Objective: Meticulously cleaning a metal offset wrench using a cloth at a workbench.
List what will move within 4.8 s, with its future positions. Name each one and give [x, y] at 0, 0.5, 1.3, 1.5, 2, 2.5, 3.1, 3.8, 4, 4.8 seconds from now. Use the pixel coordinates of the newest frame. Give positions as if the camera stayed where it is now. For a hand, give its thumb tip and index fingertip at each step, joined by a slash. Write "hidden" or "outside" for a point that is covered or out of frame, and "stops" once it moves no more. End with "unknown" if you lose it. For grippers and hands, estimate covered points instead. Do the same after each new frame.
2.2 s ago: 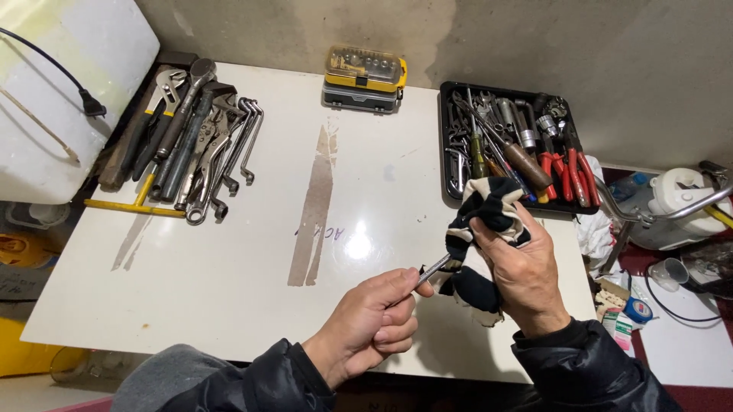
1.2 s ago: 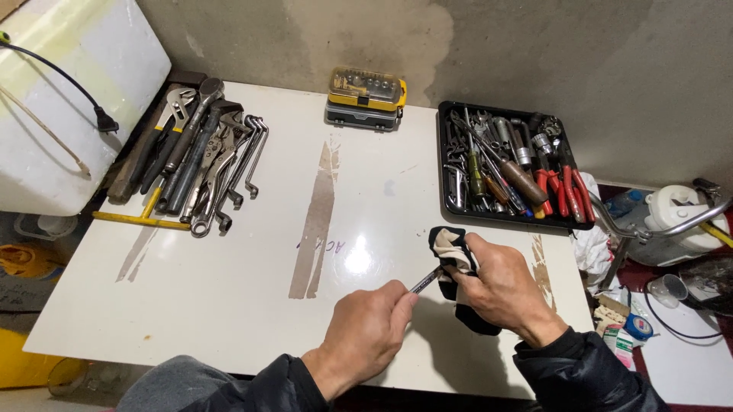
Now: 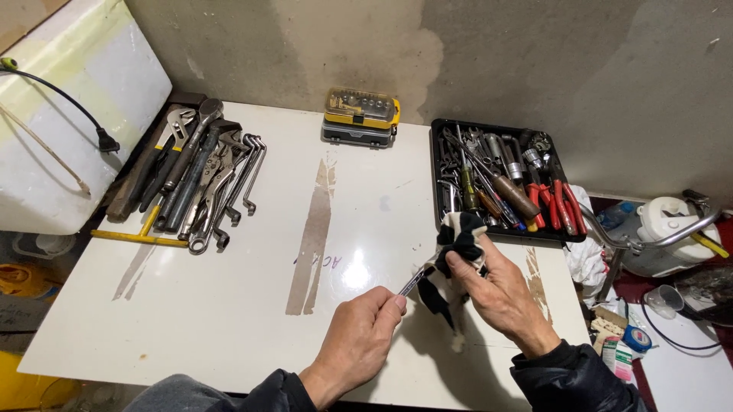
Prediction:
metal offset ring wrench: [419, 276] [420, 295] [423, 294] [422, 294] [423, 298] [423, 295] [414, 275] [435, 280] [437, 283] [436, 289]
black and cream striped cloth: [451, 270] [439, 312] [442, 307] [441, 307] [444, 308] [441, 301] [453, 270] [432, 283] [434, 281] [438, 287]
left hand: [401, 298]/[395, 328] [405, 307]/[394, 339] [410, 311]/[403, 338] [409, 308]/[402, 338] [410, 309]/[399, 339] [412, 308]/[407, 336] [399, 299]/[413, 318] [420, 307]/[426, 335] stops
right hand: [452, 254]/[448, 253] [426, 281]/[436, 291] [430, 267]/[446, 288] [435, 259]/[457, 289] [436, 279]/[419, 270] [443, 276]/[424, 264] [487, 242]/[489, 231] [452, 248]/[438, 249] [458, 248]/[444, 248] [451, 265]/[432, 264]

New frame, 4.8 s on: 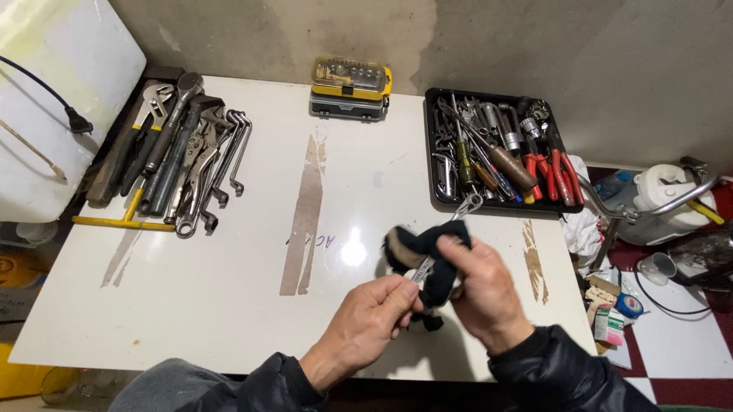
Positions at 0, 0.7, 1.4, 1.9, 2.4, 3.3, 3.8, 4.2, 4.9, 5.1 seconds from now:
metal offset ring wrench: [426, 265] [430, 257] [422, 264] [430, 263] [436, 265] [409, 256] [416, 255] [422, 239] [415, 253] [419, 253]
black and cream striped cloth: [428, 263] [433, 255] [429, 267] [431, 259] [433, 258] [421, 272] [428, 260] [403, 277] [431, 258] [432, 256]
left hand: [413, 285]/[418, 315] [406, 271]/[409, 301] [414, 286]/[396, 305] [422, 290]/[408, 321] [417, 289]/[431, 312] [379, 269]/[386, 287] [384, 278]/[388, 280] [377, 271]/[382, 278] [383, 262]/[391, 284] [394, 278]/[399, 273]
right hand: [442, 241]/[422, 240] [460, 224]/[438, 222] [436, 236]/[415, 239] [452, 220]/[434, 221] [457, 225]/[440, 223] [422, 237]/[410, 234] [443, 220]/[428, 220] [395, 262]/[396, 269] [445, 222]/[431, 219] [451, 218]/[435, 213]

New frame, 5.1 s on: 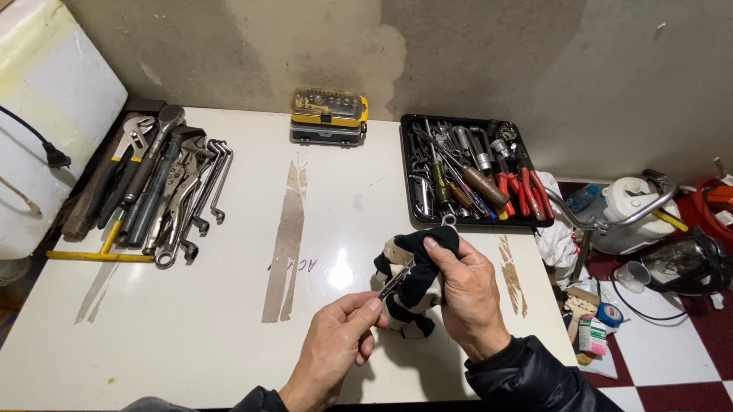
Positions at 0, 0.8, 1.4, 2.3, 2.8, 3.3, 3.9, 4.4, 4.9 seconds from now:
metal offset ring wrench: [401, 275] [400, 276] [409, 248] [395, 288] [392, 287] [398, 268] [399, 289] [403, 289] [408, 274]
black and cream striped cloth: [412, 278] [407, 280] [390, 287] [395, 279] [393, 283] [389, 283] [395, 282] [396, 280] [390, 290]
left hand: [377, 301]/[383, 295] [387, 303]/[394, 297] [383, 299]/[384, 291] [387, 309]/[392, 306] [390, 311]/[390, 306] [383, 308]/[395, 301] [387, 293]/[397, 322] stops
right hand: [428, 240]/[414, 236] [415, 252]/[405, 246] [388, 274]/[386, 280] [410, 251]/[394, 250] [399, 261]/[387, 260] [396, 265]/[386, 262] [418, 258]/[407, 258] [426, 256]/[411, 251] [406, 279]/[398, 272]

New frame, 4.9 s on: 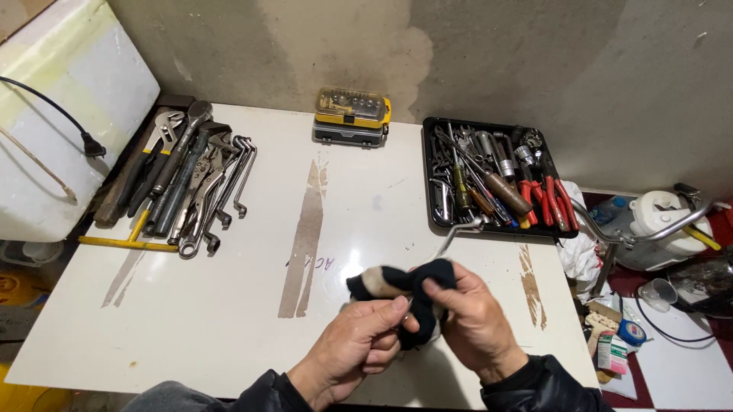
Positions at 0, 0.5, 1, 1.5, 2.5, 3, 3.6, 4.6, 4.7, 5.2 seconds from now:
metal offset ring wrench: [427, 278] [432, 288] [420, 288] [421, 291] [424, 271] [426, 277] [444, 309] [422, 301] [422, 300] [412, 294]
black and cream striped cloth: [408, 293] [429, 275] [418, 290] [419, 287] [419, 293] [440, 268] [451, 277] [433, 295] [436, 304] [430, 313]
left hand: [404, 297]/[413, 329] [407, 301]/[419, 335] [395, 294]/[400, 311] [404, 299]/[404, 321] [402, 299]/[420, 311] [410, 311]/[415, 322] [434, 353]/[449, 348] [417, 339]/[417, 333] [417, 330]/[409, 333] [398, 305]/[401, 319]
right hand: [425, 283]/[417, 275] [460, 250]/[442, 246] [435, 278]/[425, 265] [442, 267]/[431, 260] [440, 261]/[423, 262] [463, 245]/[461, 215] [471, 243]/[475, 244] [442, 263]/[448, 252] [444, 264]/[447, 252] [432, 267]/[436, 257]

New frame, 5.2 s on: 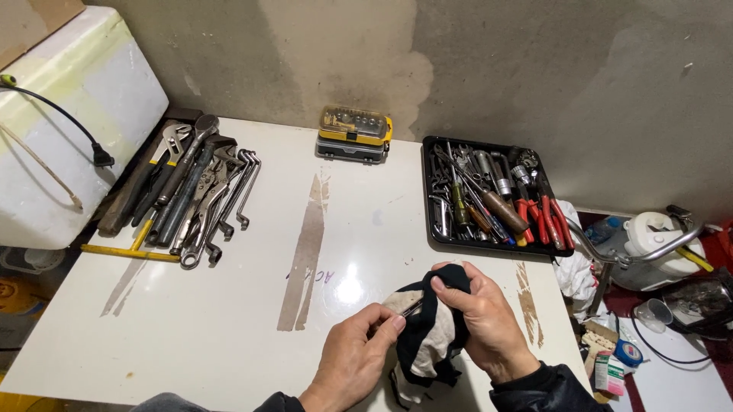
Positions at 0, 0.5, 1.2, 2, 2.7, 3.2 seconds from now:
metal offset ring wrench: [412, 308] [411, 307] [400, 302] [418, 312] [430, 318] [391, 285]
black and cream striped cloth: [431, 327] [429, 322] [426, 311] [436, 323] [441, 331] [441, 326]
left hand: [399, 319]/[401, 332] [395, 317]/[397, 328] [387, 310]/[381, 314] [403, 323]/[401, 334] [414, 332]/[419, 342] [378, 301]/[389, 316]
right hand: [432, 281]/[436, 272] [440, 288]/[437, 275] [440, 280]/[433, 253] [442, 285]/[438, 285] [451, 272]/[451, 283] [433, 290]/[428, 287]

